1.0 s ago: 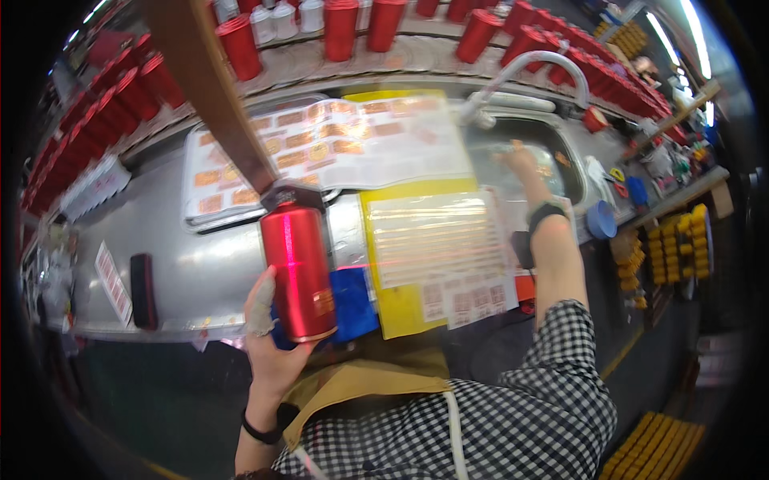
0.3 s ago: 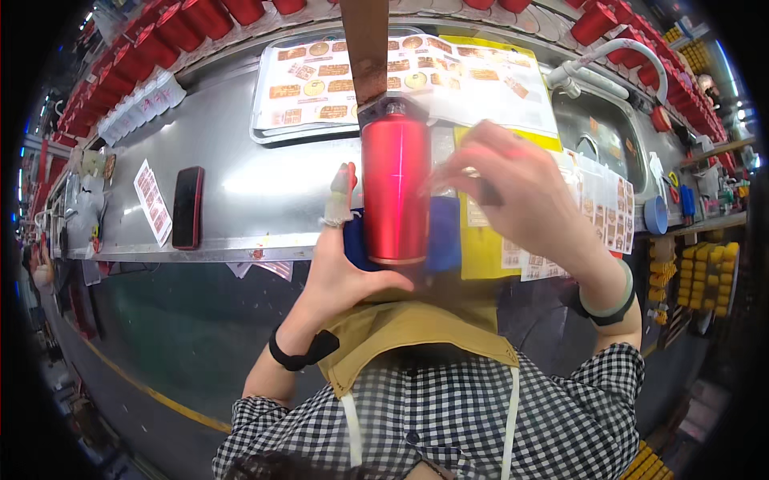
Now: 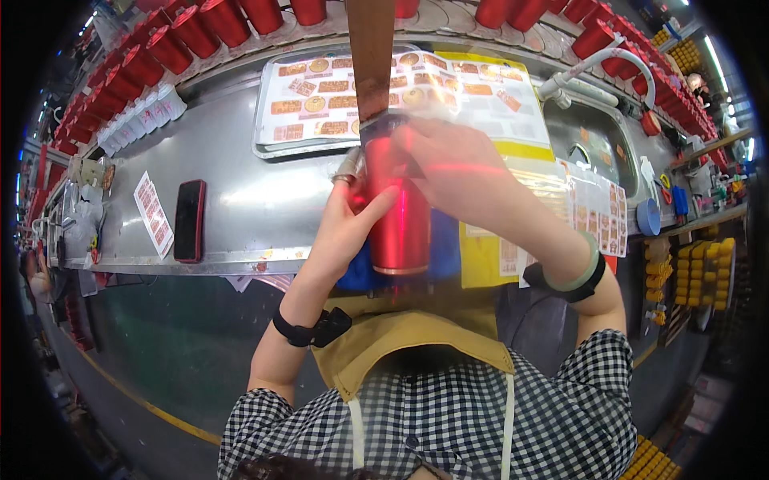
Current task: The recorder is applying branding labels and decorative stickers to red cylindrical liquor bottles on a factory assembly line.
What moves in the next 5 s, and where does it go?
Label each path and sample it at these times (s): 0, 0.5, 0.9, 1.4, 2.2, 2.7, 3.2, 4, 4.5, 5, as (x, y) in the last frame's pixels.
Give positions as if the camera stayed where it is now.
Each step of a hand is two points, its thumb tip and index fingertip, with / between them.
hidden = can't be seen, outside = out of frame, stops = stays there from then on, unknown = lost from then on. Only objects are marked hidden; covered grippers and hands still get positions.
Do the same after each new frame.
gold lettering decal: (501, 150) (396, 177) (399, 179) (399, 178) (400, 183) (399, 186) (400, 185) (403, 187) (403, 186) (409, 185)
left hand: (396, 191)/(374, 154) (391, 185)/(377, 156) (384, 182)/(373, 159) (389, 182)/(379, 162) (407, 206)/(377, 168) (400, 203)/(378, 171) (397, 200)/(377, 167) (390, 199)/(376, 167) (389, 197)/(374, 164) (368, 185)/(371, 164)
right hand: (412, 170)/(409, 156) (404, 159)/(426, 162) (408, 164)/(429, 169) (408, 166)/(427, 172) (408, 176)/(427, 169) (412, 173)/(427, 168) (414, 174)/(428, 168) (417, 236)/(416, 217) (417, 235)/(416, 216) (432, 224)/(429, 207)

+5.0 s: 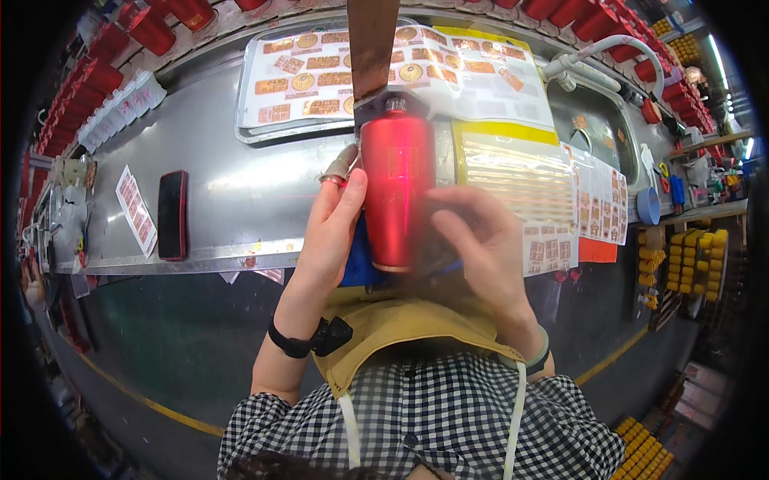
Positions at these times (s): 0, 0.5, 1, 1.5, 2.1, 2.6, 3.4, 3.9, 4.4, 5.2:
red cylindrical liquor bottle: (398, 188) (399, 190) (399, 192) (399, 192) (398, 195) (397, 191) (401, 190) (403, 193) (402, 187) (587, 328)
left hand: (365, 172)/(367, 147) (353, 165)/(367, 146) (405, 197)/(374, 151) (400, 194)/(371, 151) (402, 195)/(371, 151) (342, 172)/(362, 153) (322, 164)/(359, 148) (401, 193)/(368, 142) (323, 164)/(363, 158) (536, 374)/(580, 270)
right hand: (437, 217)/(433, 198) (414, 146)/(426, 148) (409, 151)/(425, 147) (408, 152)/(427, 150) (408, 162)/(376, 129) (433, 241)/(414, 237) (421, 207)/(403, 195) (389, 147)/(388, 130) (458, 68)/(451, 60) (617, 327)/(626, 313)

